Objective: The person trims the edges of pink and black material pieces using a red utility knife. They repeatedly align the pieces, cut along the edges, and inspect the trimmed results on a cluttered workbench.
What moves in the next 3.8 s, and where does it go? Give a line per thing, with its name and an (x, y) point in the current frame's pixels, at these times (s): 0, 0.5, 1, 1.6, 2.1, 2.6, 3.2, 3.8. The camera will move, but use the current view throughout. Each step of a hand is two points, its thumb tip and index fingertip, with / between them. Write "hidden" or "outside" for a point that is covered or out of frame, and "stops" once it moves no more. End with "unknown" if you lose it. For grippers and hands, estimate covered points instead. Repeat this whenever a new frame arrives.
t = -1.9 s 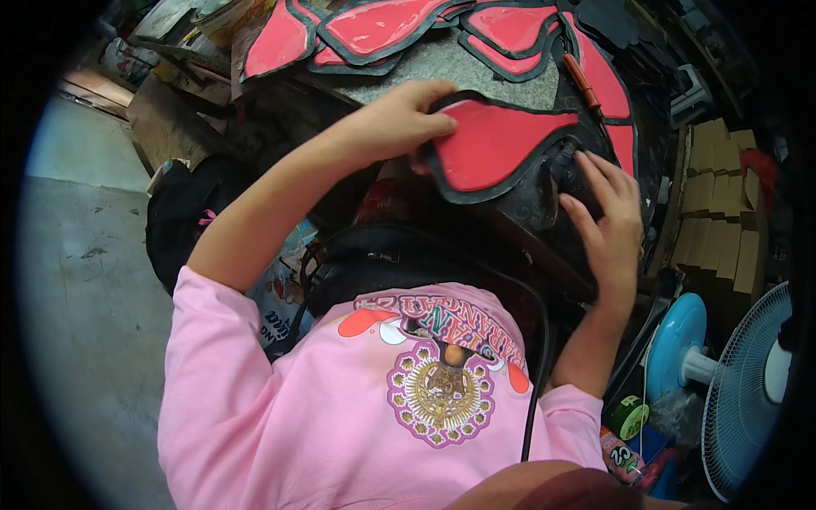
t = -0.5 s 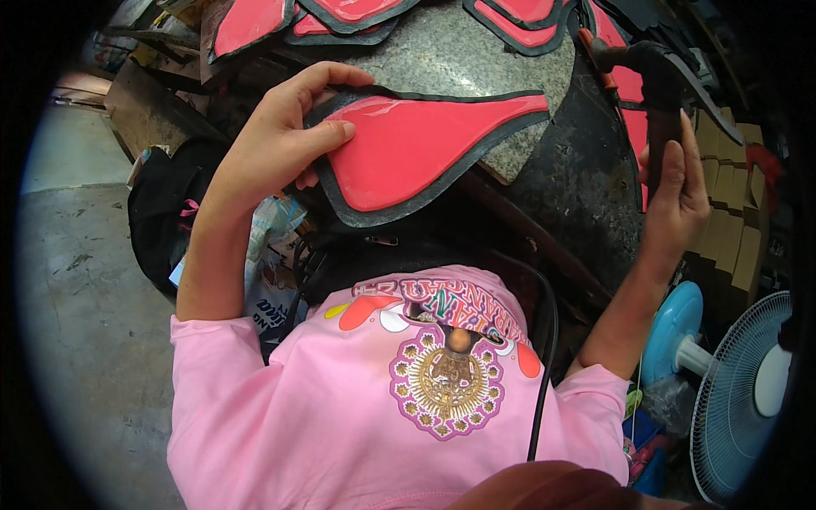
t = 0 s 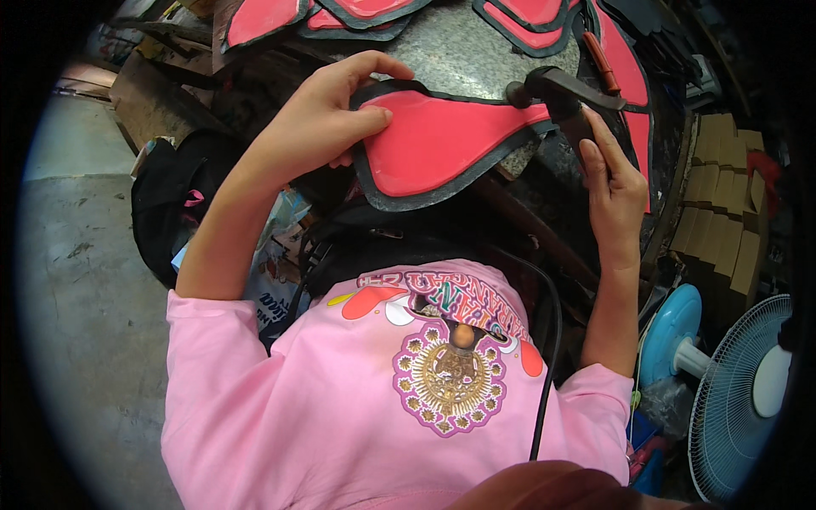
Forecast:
pink pad with partly folded black edge: (436, 140) (477, 134) (497, 130) (480, 107) (488, 108) (487, 107) (480, 110) (482, 114)
wooden-handled hammer: (574, 121) (589, 119) (649, 116) (593, 128) (609, 154) (645, 162) stops
left hand: (384, 116)/(404, 73) (431, 107)/(451, 73) (449, 94)/(472, 58) (447, 51)/(445, 38) (440, 51)/(435, 49) (439, 52)/(433, 50) (437, 58)/(431, 55) (432, 57)/(429, 56)
right hand: (583, 145)/(586, 113) (595, 144)/(603, 109) (651, 145)/(659, 114) (597, 145)/(605, 116) (608, 174)/(622, 153) unknown

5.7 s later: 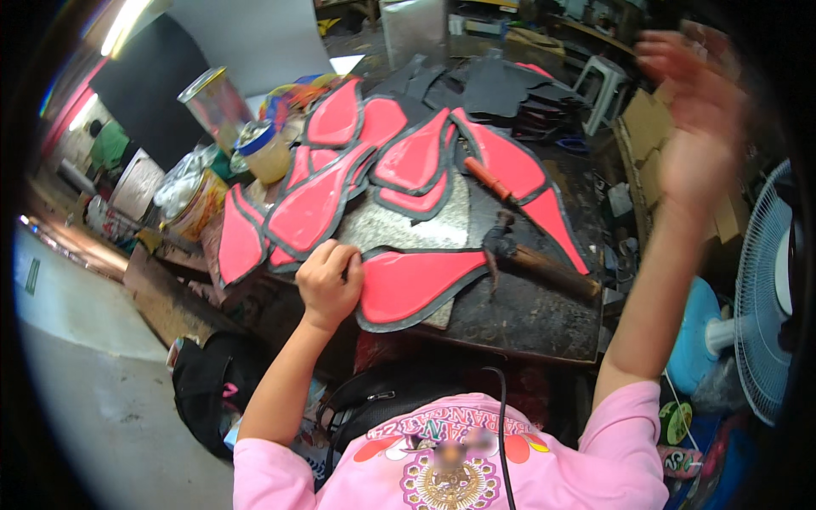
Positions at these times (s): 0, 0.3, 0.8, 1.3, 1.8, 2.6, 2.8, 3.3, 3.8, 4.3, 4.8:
pink pad with partly folded black edge: (411, 283) (412, 284) (412, 285) (408, 286) (410, 284) (407, 282) (407, 282) (433, 248) (446, 234) (430, 282) (435, 297)
red-handled knife tool: (495, 185) (495, 185) (495, 185) (490, 150) (485, 132) (447, 173) (446, 174) (498, 142) (518, 137) (544, 143) (523, 186)
pink pad with flat black border: (506, 162) (506, 162) (506, 162) (475, 125) (440, 146) (427, 160) (426, 161) (382, 167) (381, 193) stops
left hand: (355, 255)/(354, 256) (354, 257)/(354, 256) (355, 259)/(354, 258) (351, 258)/(352, 256) (354, 257)/(353, 256) (430, 147)/(421, 160) (430, 153)/(419, 146) (340, 147)/(338, 126) (457, 291)/(462, 244) (430, 346)/(435, 301) (400, 291)/(393, 246)
right hand: (653, 54)/(621, 34) (544, 126)/(542, 127) (515, 178)/(526, 171) (489, 195)/(487, 200) (474, 169)/(471, 177) (444, 218)/(448, 211) (443, 220)/(446, 215) (481, 173)/(485, 169) (494, 165)/(500, 161) (507, 156)/(509, 155) (473, 189)/(472, 184)

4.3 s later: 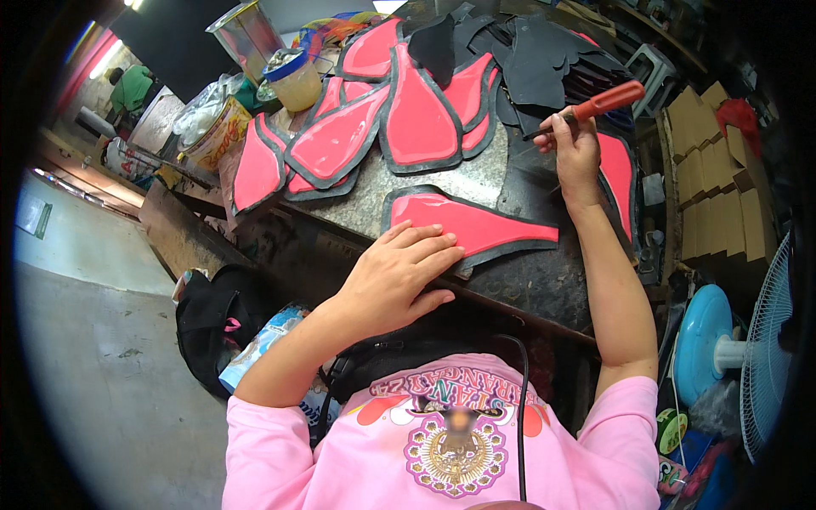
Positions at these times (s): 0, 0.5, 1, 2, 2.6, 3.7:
pink pad with partly folded black edge: (456, 228) (460, 246) (465, 250) stops
red-handled knife tool: (593, 107) (567, 145) (571, 140) (534, 133) (532, 147) (509, 152)
left hand: (448, 297)/(461, 249) (424, 233)/(422, 185) (432, 250)/(427, 213) (443, 224)/(443, 191) (444, 227)/(445, 207) (443, 223)/(441, 194)
right hand: (553, 112)/(555, 112) (515, 138)/(515, 132) (523, 137)/(519, 129) (495, 164)/(498, 157) (473, 177)/(492, 174) (465, 183)/(478, 175)

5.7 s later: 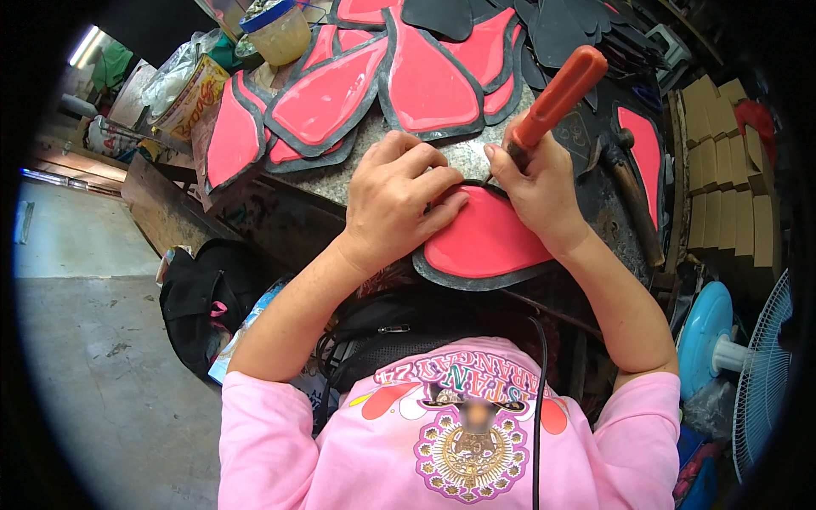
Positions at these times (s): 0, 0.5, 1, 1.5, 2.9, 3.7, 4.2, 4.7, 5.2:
pink pad with partly folded black edge: (485, 237) (484, 231) (487, 230) (482, 233) (504, 236) stops
red-handled knife tool: (546, 115) (545, 117) (561, 102) (534, 143) (621, 119) (578, 89) (569, 97) (572, 104) (574, 103)
left hand: (456, 195)/(453, 178) (457, 192)/(453, 180) (457, 192)/(452, 182) (455, 186)/(447, 173) (452, 227)/(446, 200) (471, 187)/(469, 148) (475, 192)/(475, 167) (476, 192)/(477, 166) (475, 192)/(468, 168)
right hand: (484, 151)/(503, 145) (486, 146)/(503, 141) (497, 130)/(515, 127) (475, 157)/(496, 157) (565, 93)/(561, 90) (523, 127)/(526, 113) (515, 129)/(528, 116) (509, 136)/(525, 123) (508, 135)/(524, 124)

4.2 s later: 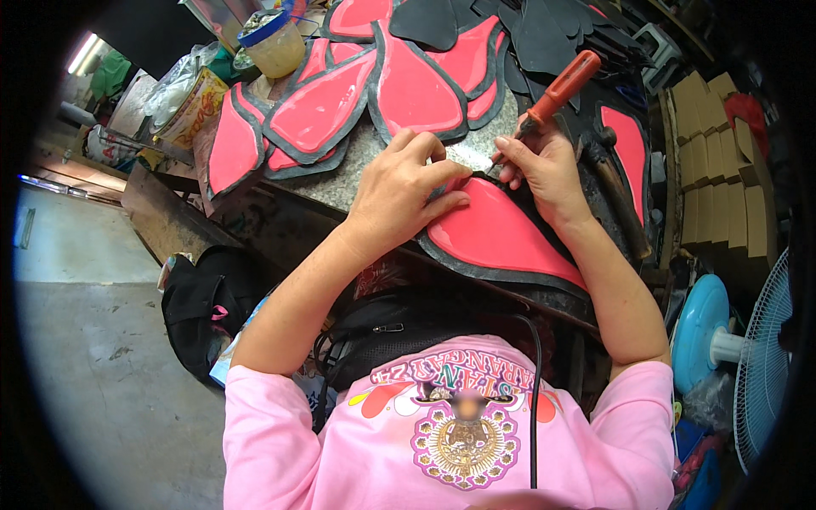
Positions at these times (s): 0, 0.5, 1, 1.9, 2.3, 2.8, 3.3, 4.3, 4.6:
pink pad with partly folded black edge: (495, 233) (491, 234) (490, 234) (490, 234) (489, 233) (497, 233) (497, 233) (508, 233) (479, 242)
red-handled knife tool: (549, 103) (552, 110) (553, 109) (546, 108) (533, 110) (529, 95) (548, 102) (524, 101) (513, 95)
left hand: (461, 199)/(461, 175) (463, 199)/(462, 174) (461, 198)/(454, 176) (463, 196)/(452, 175) (463, 197)/(452, 175) (463, 197)/(452, 167) (464, 198)/(459, 173) (467, 274)/(486, 249) (438, 267)/(447, 252)
right hand: (498, 138)/(511, 124) (493, 144)/(508, 131) (491, 143)/(506, 132) (485, 141)/(501, 129) (472, 150)/(486, 134) (481, 144)/(492, 127) (491, 134)/(502, 126) (471, 149)/(483, 128) (469, 145)/(477, 116)

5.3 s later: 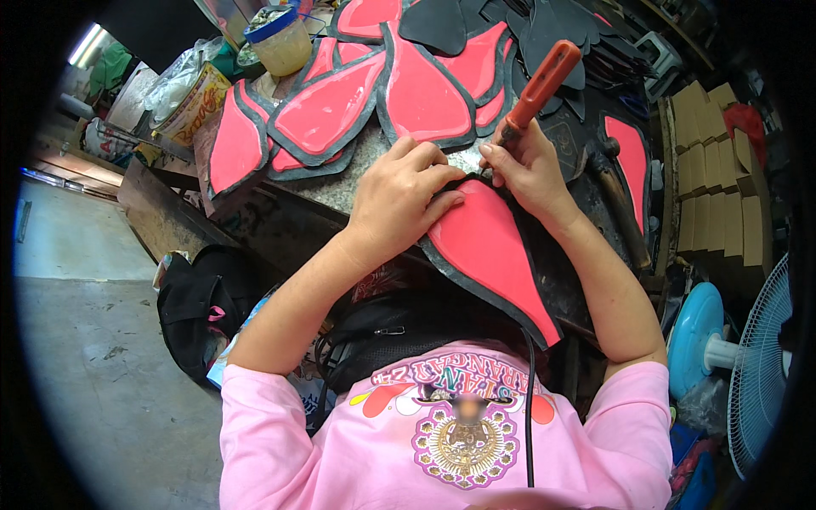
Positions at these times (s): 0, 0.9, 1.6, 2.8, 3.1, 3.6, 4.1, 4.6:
red-handled knife tool: (530, 102) (544, 107) (546, 107) (534, 110) (533, 108) (542, 101) (524, 110) (531, 106)
right hand: (480, 147)/(489, 124) (486, 141)/(500, 134) (491, 137)/(503, 134) (477, 150)/(489, 137) (477, 155)/(488, 136) (486, 138)/(496, 132) (469, 154)/(481, 135) (474, 150)/(485, 136)

